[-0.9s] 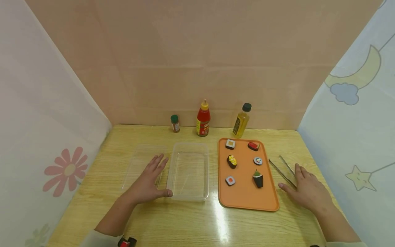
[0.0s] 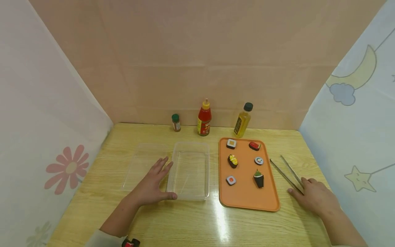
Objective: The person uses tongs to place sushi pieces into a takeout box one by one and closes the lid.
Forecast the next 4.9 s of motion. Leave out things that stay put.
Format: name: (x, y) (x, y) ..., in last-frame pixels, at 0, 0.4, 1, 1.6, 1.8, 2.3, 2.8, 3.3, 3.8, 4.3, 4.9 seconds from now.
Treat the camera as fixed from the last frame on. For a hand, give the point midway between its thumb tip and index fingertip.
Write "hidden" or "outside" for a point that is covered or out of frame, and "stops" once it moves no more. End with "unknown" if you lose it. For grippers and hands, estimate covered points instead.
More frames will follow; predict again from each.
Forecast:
metal tongs: (288, 173) (288, 173) (291, 173) (292, 172) (291, 170) (285, 166) (275, 163) (265, 160) (259, 156) (255, 155) (251, 155)
right hand: (302, 185) (304, 188) (307, 184) (308, 182) (307, 181) (299, 177) (290, 175) (279, 171) (274, 168) (270, 166) (265, 165)

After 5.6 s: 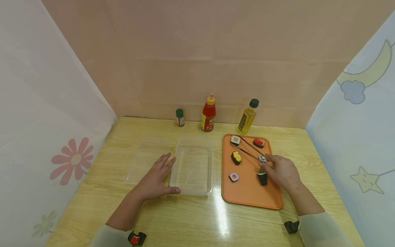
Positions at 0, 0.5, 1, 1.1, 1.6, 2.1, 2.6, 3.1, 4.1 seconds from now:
metal tongs: (254, 153) (253, 153) (254, 153) (254, 153) (254, 152) (250, 151) (245, 150) (236, 150) (220, 150)
square sushi roll with orange-yellow center: (235, 140) (235, 140) (235, 140) (235, 141) (235, 140) (230, 139) (224, 139) (213, 139) (198, 143)
right hand: (268, 161) (268, 160) (269, 161) (269, 161) (271, 162) (268, 162) (263, 162) (253, 160) (233, 159)

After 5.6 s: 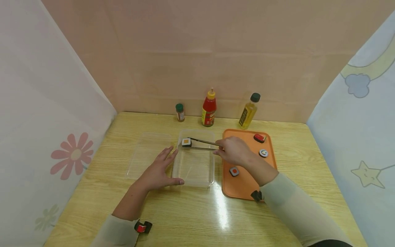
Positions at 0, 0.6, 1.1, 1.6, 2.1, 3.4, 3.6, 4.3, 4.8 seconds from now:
metal tongs: (206, 145) (205, 146) (206, 146) (210, 147) (216, 149) (233, 152) (237, 153) (247, 157) (255, 162)
right hand: (217, 150) (216, 149) (218, 150) (222, 152) (229, 155) (249, 162) (253, 164) (266, 168) (272, 173)

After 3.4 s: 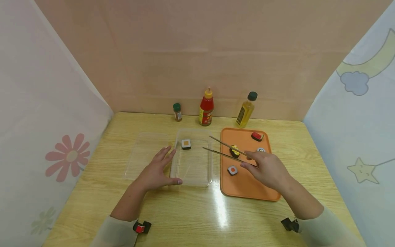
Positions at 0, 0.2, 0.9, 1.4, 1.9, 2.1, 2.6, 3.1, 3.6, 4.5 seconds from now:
metal tongs: (231, 152) (235, 152) (245, 156) (253, 161) (256, 163) (257, 165) (258, 166) (257, 166) (256, 164) (249, 158)
oval sushi with yellow topping: (235, 151) (235, 151) (235, 151) (235, 151) (235, 151) (235, 151) (235, 152) (234, 151) (233, 150) (224, 143)
right hand: (247, 161) (251, 163) (263, 167) (270, 172) (272, 174) (272, 175) (273, 176) (272, 176) (272, 175) (266, 167)

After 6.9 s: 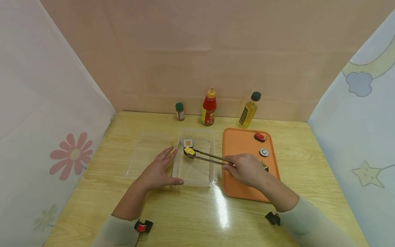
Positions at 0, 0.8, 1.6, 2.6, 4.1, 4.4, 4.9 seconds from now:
metal tongs: (211, 158) (206, 158) (210, 158) (228, 161) (252, 171) (255, 174) (257, 180)
right hand: (226, 166) (220, 166) (223, 166) (243, 171) (269, 185) (272, 187) (275, 191)

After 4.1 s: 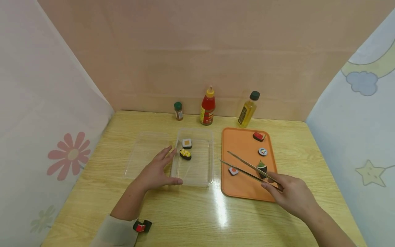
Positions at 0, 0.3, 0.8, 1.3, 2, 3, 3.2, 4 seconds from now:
metal tongs: (251, 171) (254, 174) (256, 179) (258, 183) (258, 182) (256, 170) (254, 168) (243, 167)
square sushi roll with red center: (233, 171) (233, 171) (233, 171) (234, 170) (234, 168) (229, 157) (226, 156) (216, 157)
right hand: (268, 184) (271, 186) (273, 190) (275, 193) (275, 193) (271, 181) (269, 179) (260, 178)

